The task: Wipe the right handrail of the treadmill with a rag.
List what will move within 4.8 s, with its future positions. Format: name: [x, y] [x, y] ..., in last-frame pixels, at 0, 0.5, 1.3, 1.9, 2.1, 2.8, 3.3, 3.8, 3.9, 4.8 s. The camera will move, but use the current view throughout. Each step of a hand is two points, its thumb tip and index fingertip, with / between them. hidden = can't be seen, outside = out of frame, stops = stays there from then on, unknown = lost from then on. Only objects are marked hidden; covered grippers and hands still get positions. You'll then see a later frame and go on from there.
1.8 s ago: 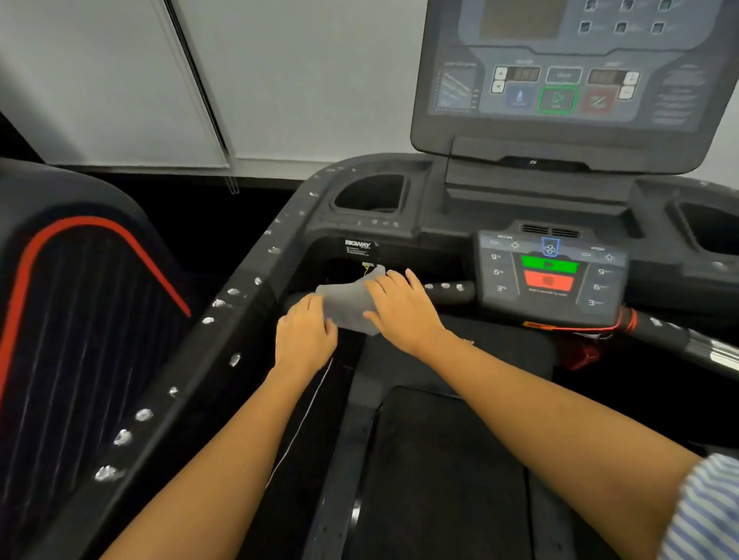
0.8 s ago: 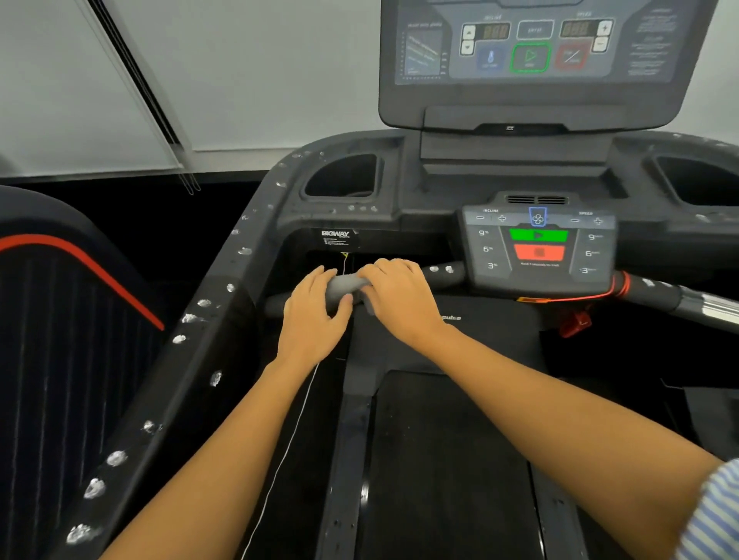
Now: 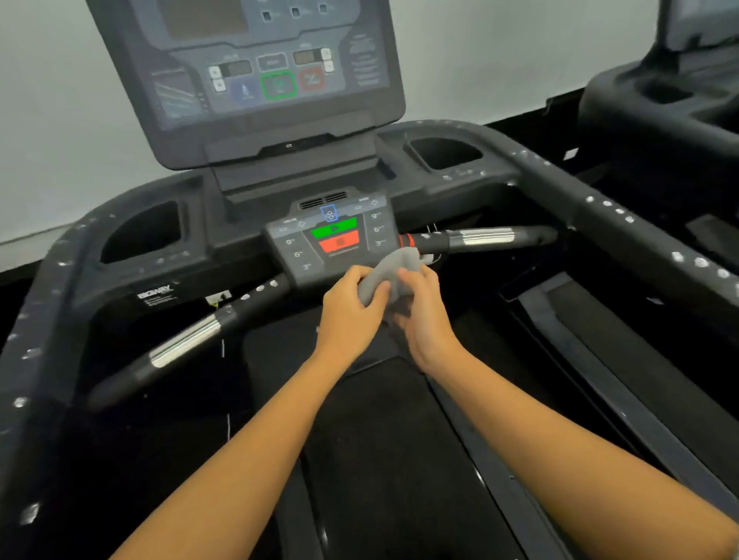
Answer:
gray cleaning rag: [390, 275] [565, 324] outside outside outside outside outside outside outside outside
left hand: [386, 284]/[383, 279] [559, 312]/[568, 318] outside outside outside outside outside outside outside outside
right hand: [397, 272]/[399, 264] [574, 300]/[561, 302] outside outside outside outside outside outside outside outside

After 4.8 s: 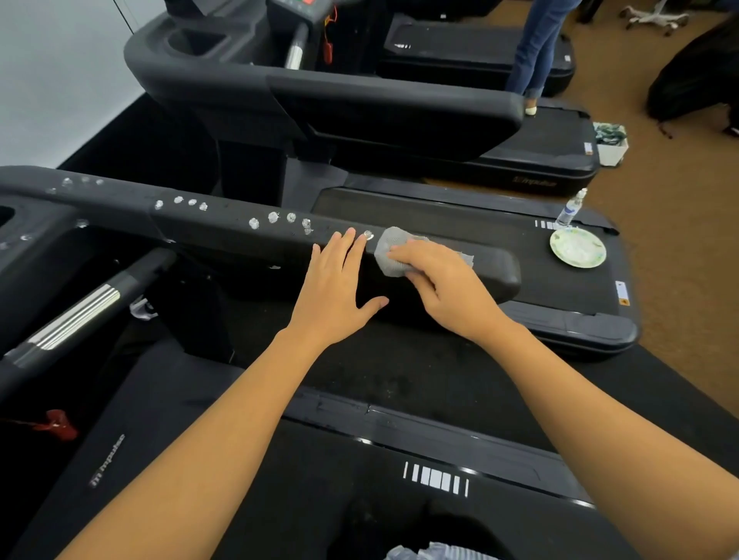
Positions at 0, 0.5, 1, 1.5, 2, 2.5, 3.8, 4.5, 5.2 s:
gray cleaning rag: [402, 253] [353, 263] [375, 229] [363, 227] [356, 232] [349, 254] [295, 259] [338, 228] [307, 226]
left hand: [387, 292]/[360, 229] [364, 242]/[351, 222] [391, 254]/[389, 224] [374, 238]/[379, 222] [359, 250]/[359, 221] [326, 283]/[348, 248] [285, 245]/[279, 219] [258, 261]/[258, 229] [226, 261]/[221, 209]
right hand: [409, 272]/[392, 252] [380, 239]/[339, 250] [412, 226]/[413, 231] [414, 229]/[416, 238] [415, 227]/[417, 236] [415, 228]/[419, 238] [345, 223]/[343, 202] [327, 210]/[331, 187] [292, 238]/[299, 216]

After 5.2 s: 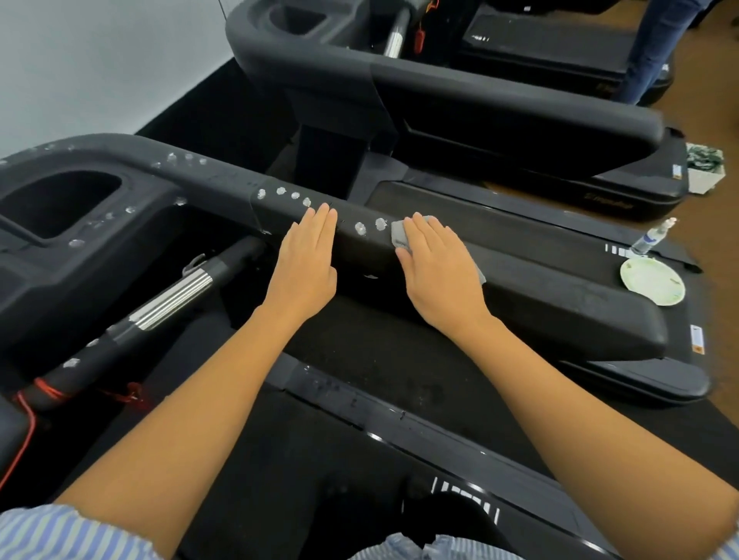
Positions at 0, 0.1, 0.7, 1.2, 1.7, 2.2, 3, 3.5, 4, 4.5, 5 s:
gray cleaning rag: [418, 239] [420, 241] [387, 232] [368, 225] [357, 224] [358, 232] [341, 270] [399, 287] [395, 279] [342, 278] [376, 253]
left hand: [323, 263]/[328, 208] [322, 265]/[328, 208] [322, 264]/[329, 207] [337, 268]/[330, 211] [344, 271]/[331, 210] [341, 270]/[330, 210] [350, 274]/[315, 245] [406, 290]/[369, 267] [406, 280]/[366, 276] [363, 290]/[323, 254] [405, 264]/[386, 229]
right hand: [402, 251]/[408, 227] [416, 256]/[421, 234] [382, 252]/[388, 230] [363, 244]/[368, 216] [356, 253]/[355, 218] [361, 260]/[355, 225] [427, 170]/[394, 186] [399, 206]/[408, 238] stops

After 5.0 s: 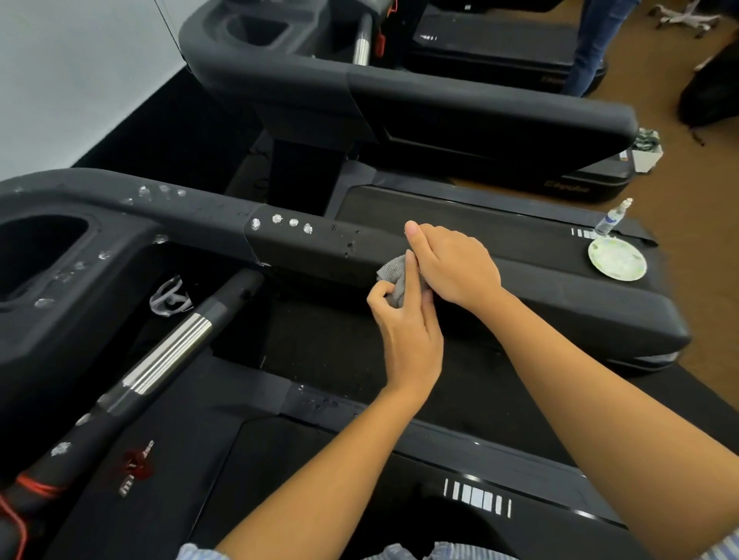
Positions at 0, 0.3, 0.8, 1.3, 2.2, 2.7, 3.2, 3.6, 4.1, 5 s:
gray cleaning rag: [395, 278] [369, 268] [349, 224] [365, 236] [358, 238] [330, 255] [305, 297] [306, 236] [285, 227] [259, 246]
left hand: [429, 287]/[401, 251] [387, 283]/[367, 245] [359, 234]/[349, 211] [373, 239]/[373, 228] [362, 243]/[365, 234] [338, 215]/[344, 214] [279, 252]/[299, 264] [216, 293]/[201, 275] [230, 291]/[219, 279] [230, 291]/[219, 279]
right hand: [411, 225]/[419, 258] [408, 227]/[409, 248] [405, 227]/[406, 235] [404, 229]/[406, 234] [404, 230]/[407, 233] [406, 228]/[408, 231] [274, 253]/[277, 224] [286, 216]/[299, 174] [269, 220]/[282, 211] [282, 261]/[254, 228]

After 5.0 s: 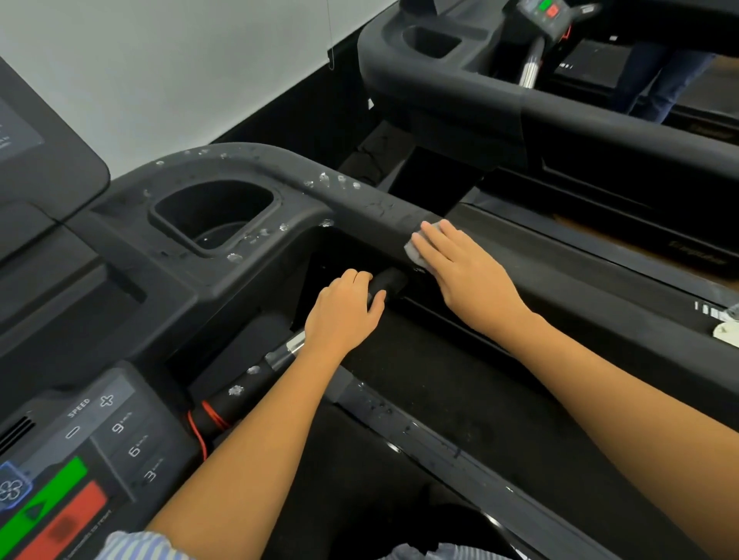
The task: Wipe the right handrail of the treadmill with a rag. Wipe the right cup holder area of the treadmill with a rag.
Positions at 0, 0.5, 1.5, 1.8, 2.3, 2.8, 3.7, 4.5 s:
gray cleaning rag: [419, 252] [424, 275] [418, 241] [410, 232] [413, 227] [390, 230] [386, 255] [321, 182]
left hand: [383, 287]/[371, 272] [382, 286]/[370, 271] [382, 286]/[370, 271] [383, 285]/[371, 269] [384, 285]/[371, 269] [384, 284]/[372, 265] [374, 221]/[356, 203] [323, 184]/[304, 159]
right hand: [437, 271]/[420, 234] [450, 309]/[424, 279] [437, 263]/[421, 232] [407, 204]/[408, 189] [414, 198]/[414, 205] [387, 233]/[384, 213] [378, 214]/[352, 224] [379, 161]/[375, 184]

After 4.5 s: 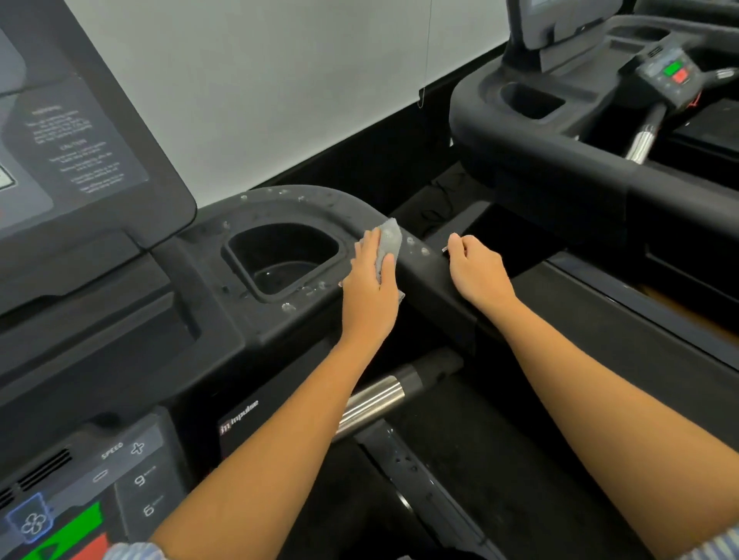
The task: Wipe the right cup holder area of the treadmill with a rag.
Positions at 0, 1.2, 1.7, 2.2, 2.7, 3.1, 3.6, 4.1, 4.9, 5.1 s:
gray cleaning rag: [388, 249] [403, 239] [383, 228] [385, 227] [399, 309] [401, 315] [397, 299] [344, 259] [316, 284] [287, 299]
left hand: [390, 253]/[375, 223] [409, 244]/[407, 225] [390, 230]/[382, 218] [390, 230]/[386, 211] [382, 286]/[376, 279] [384, 296]/[375, 298] [381, 280]/[372, 279] [364, 263]/[365, 252] [325, 298]/[329, 286] [299, 310]/[298, 298]
right hand: [453, 234]/[445, 253] [455, 229]/[445, 258] [454, 227]/[446, 264] [446, 233]/[445, 271] [442, 235]/[443, 271] [442, 237]/[446, 275] [440, 237]/[447, 275] [436, 241]/[445, 272] [385, 244]/[403, 223] [385, 243]/[403, 222]

